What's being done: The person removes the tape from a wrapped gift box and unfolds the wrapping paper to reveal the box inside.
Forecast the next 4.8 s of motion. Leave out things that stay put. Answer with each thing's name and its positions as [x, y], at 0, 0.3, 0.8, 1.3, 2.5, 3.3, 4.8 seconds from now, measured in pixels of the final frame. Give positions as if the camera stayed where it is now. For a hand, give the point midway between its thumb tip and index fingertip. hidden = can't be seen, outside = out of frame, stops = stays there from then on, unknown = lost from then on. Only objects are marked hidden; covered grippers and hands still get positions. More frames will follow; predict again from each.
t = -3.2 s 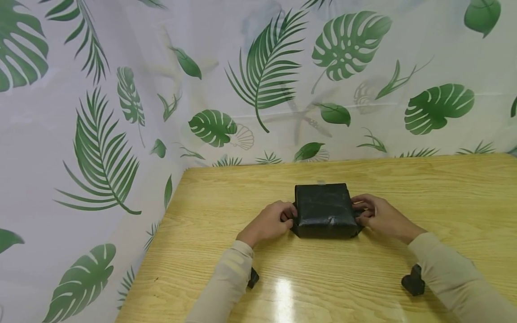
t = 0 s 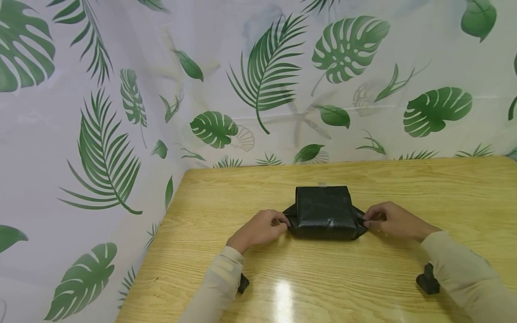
black wrapping paper: [326, 214] [326, 214] [326, 215] [327, 216] [327, 217] [327, 248] [330, 253]
left hand: [294, 220] [294, 220] [295, 222] [294, 225] [298, 227] [299, 239] [298, 235]
right hand: [362, 219] [366, 220] [365, 223] [366, 228] [358, 231] [361, 240] [357, 235]

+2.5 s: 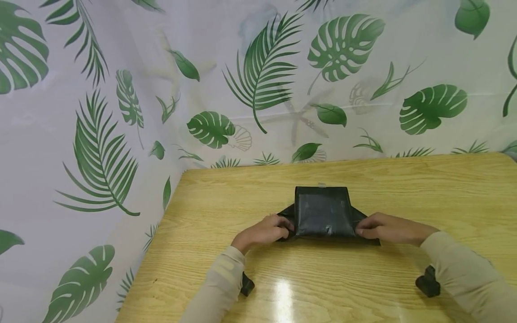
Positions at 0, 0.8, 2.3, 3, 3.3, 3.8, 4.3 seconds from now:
black wrapping paper: [325, 215] [325, 246] [328, 251] stops
left hand: [297, 226] [297, 238] [297, 234] [295, 221] [299, 211] stops
right hand: [355, 229] [359, 238] [355, 233] [355, 219] [351, 207] stops

